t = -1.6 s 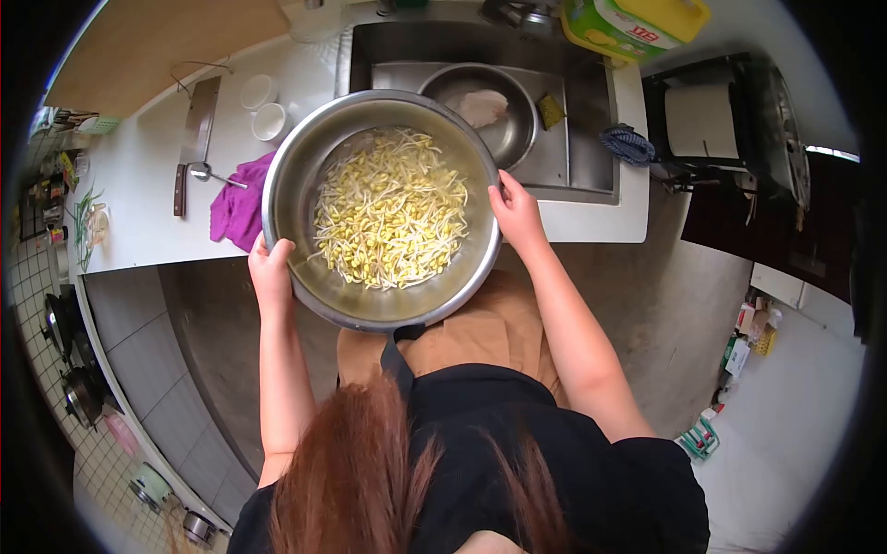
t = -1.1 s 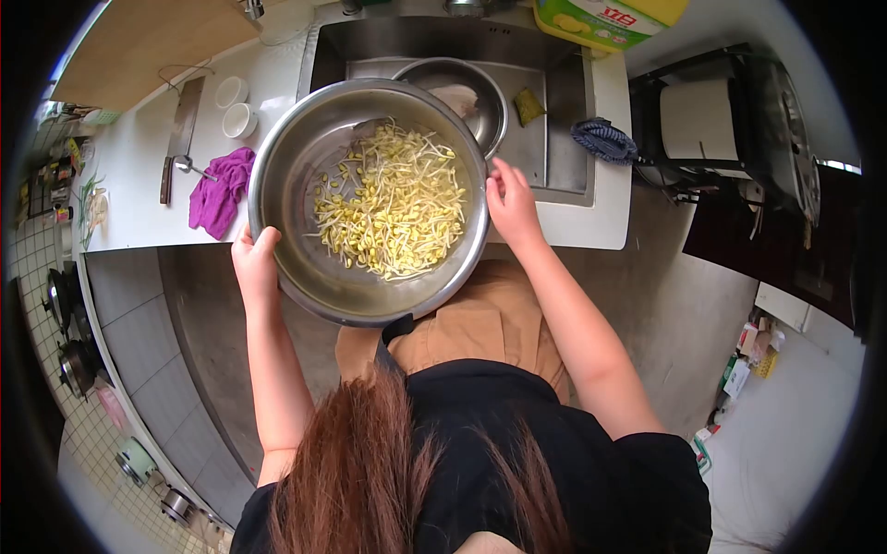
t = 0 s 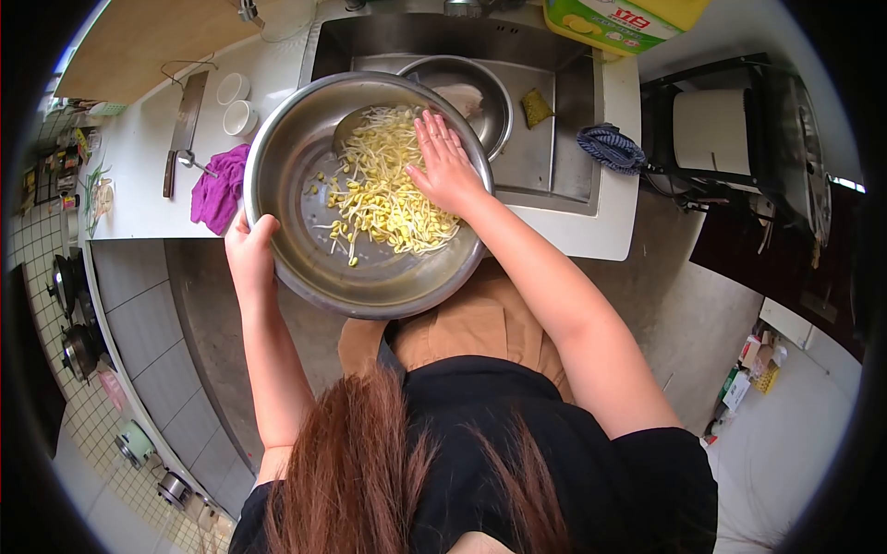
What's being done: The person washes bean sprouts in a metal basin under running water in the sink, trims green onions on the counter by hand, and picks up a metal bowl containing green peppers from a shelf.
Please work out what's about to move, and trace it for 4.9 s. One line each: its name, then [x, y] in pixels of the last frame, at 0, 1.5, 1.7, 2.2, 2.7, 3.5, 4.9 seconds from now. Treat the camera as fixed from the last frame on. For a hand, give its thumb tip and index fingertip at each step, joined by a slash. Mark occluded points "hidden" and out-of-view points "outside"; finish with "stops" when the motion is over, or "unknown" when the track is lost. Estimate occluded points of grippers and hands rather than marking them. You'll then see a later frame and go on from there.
large metal basin: [369, 195] [382, 196] [385, 196] [392, 197] [397, 199] stops
left hand: [269, 220]/[272, 208] [291, 215]/[293, 212] [295, 216]/[297, 213] [310, 220]/[310, 210] [319, 220]/[319, 216] [338, 221]/[334, 214] [331, 220]/[328, 208]

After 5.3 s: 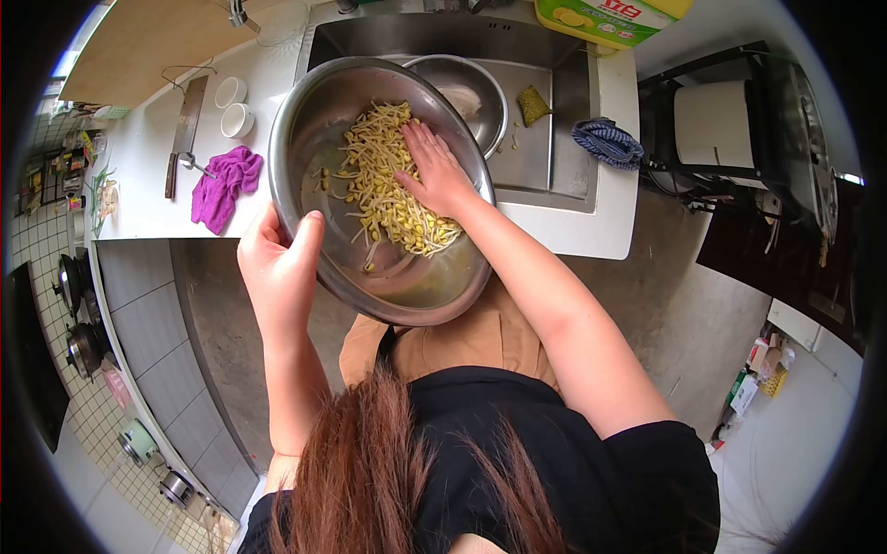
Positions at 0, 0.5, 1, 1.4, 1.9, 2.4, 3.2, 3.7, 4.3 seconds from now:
large metal basin: [381, 191] [382, 193] [375, 193] [373, 191] [391, 183] [403, 177] [388, 173] [392, 169] [399, 171]
left hand: [312, 213]/[310, 209] [312, 214]/[309, 216] [299, 215]/[299, 213] [297, 216]/[294, 218] [331, 223]/[326, 185] [348, 215]/[348, 190] [344, 209]/[342, 188] [354, 206]/[349, 176] [367, 209]/[359, 177]

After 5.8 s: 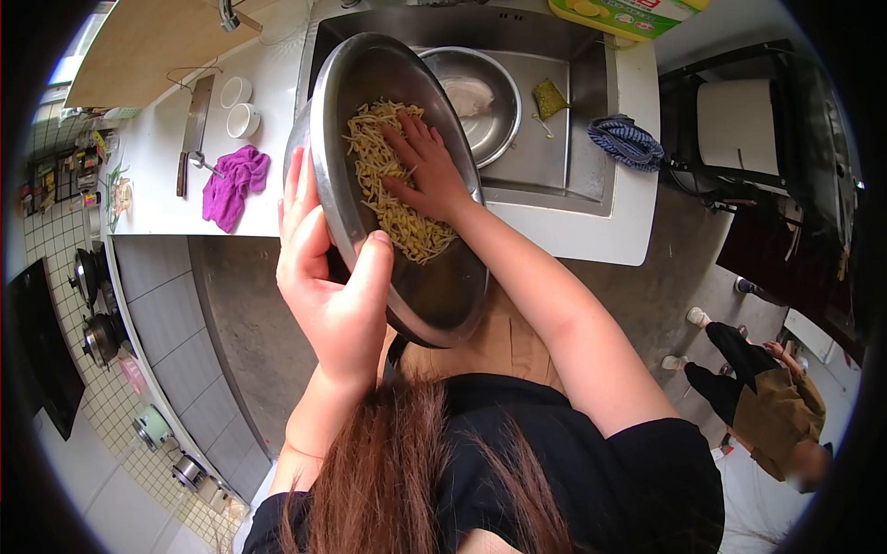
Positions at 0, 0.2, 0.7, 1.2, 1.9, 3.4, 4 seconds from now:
large metal basin: [395, 190] [397, 190] [401, 191] [406, 192] [409, 192] [404, 189] [349, 216]
yellow bean sprouts: [392, 183] hidden hidden hidden hidden [410, 174] [384, 190]
left hand: [375, 240]/[367, 211] [378, 240]/[370, 211] [385, 241]/[373, 210] [397, 243]/[382, 214] [408, 243]/[397, 205] [418, 243]/[403, 228] [263, 273]/[262, 247]

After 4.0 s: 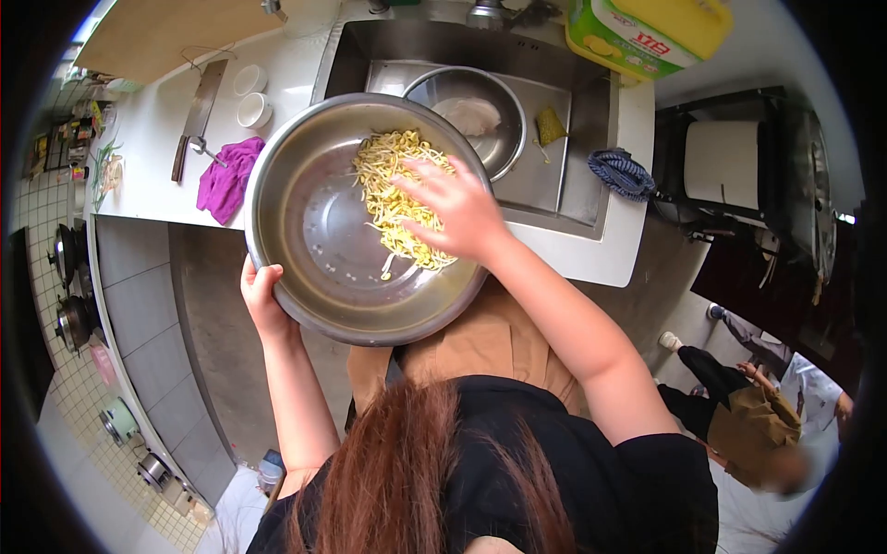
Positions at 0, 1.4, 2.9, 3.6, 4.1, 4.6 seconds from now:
large metal basin: [369, 219] [465, 226] hidden hidden hidden hidden
yellow bean sprouts: [406, 197] [454, 225] hidden hidden hidden hidden
glass measuring cup: [112, 172] [112, 172] [112, 172] [112, 172] [109, 171] [109, 147]
left hand: [274, 267]/[275, 240] [361, 253]/[366, 235] [119, 368]/[113, 354] [112, 288]/[114, 286] [78, 212]/[79, 211] [90, 195]/[88, 195]
right hand: [415, 213]/[413, 165] [552, 280]/[552, 270] [130, 349]/[136, 353] [91, 223]/[94, 216] [110, 182]/[112, 192] [111, 154]/[114, 164]

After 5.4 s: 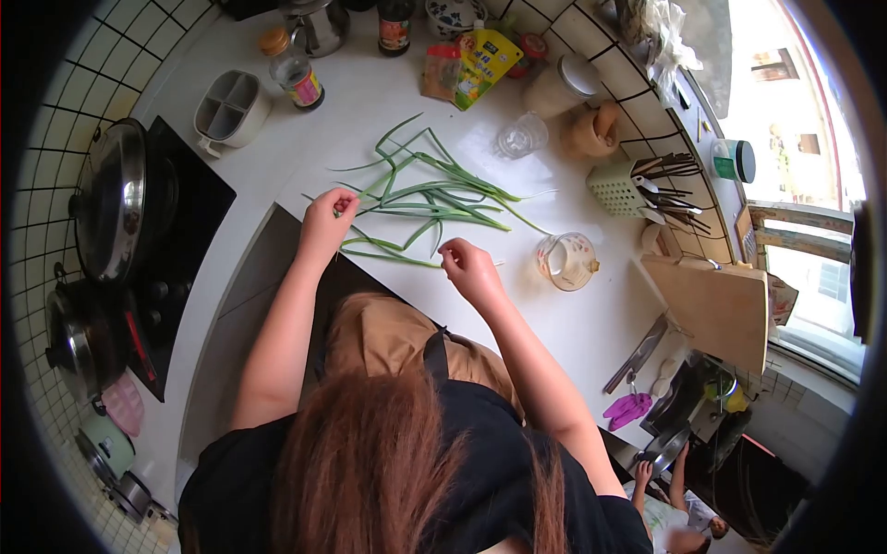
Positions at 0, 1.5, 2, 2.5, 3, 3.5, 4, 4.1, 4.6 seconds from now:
green onion trimmings: hidden hidden hidden [315, 254] [319, 248] [335, 251] [351, 241] [356, 243] [320, 211]
left hand: [356, 204]/[352, 201] [367, 236]/[368, 246] [376, 238]/[369, 246] [311, 237]/[327, 242] [329, 246]/[324, 247] [342, 249]/[335, 250] [347, 231]/[349, 243] [350, 231]/[354, 242] [312, 199]/[316, 219]
right hand: [444, 255]/[441, 248] [390, 242]/[389, 234] [381, 240]/[379, 235] [383, 229]/[375, 195] [404, 265]/[408, 265] [403, 267]/[403, 248] [416, 254]/[414, 248] [416, 252]/[415, 246] [414, 245]/[417, 232]

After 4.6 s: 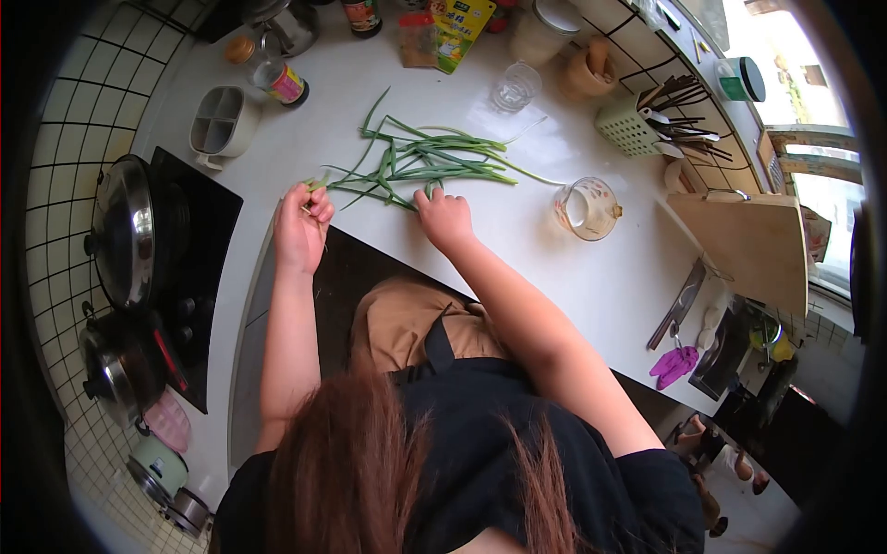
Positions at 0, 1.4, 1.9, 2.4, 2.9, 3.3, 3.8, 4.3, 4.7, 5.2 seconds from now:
green onion trimmings: [310, 194] [417, 218] [409, 225] [398, 232] [404, 215] [458, 226] [631, 359] [633, 483] [656, 474] [698, 450]
left hand: [301, 184]/[308, 202] [425, 197]/[422, 219] [418, 211]/[421, 223] [409, 220]/[414, 215] [415, 198]/[425, 202] [470, 207]/[480, 194] [647, 352]/[653, 339] [639, 481]/[643, 477] [665, 469]/[660, 472] [702, 438]/[697, 444]
right hand: [424, 216]/[424, 202] [488, 261]/[493, 251] [495, 206]/[496, 195] [498, 195]/[498, 177] [500, 184]/[498, 158] [519, 223]/[524, 198] [631, 390]/[652, 375] [632, 485]/[640, 483] [655, 474]/[662, 473] [697, 449]/[700, 447]

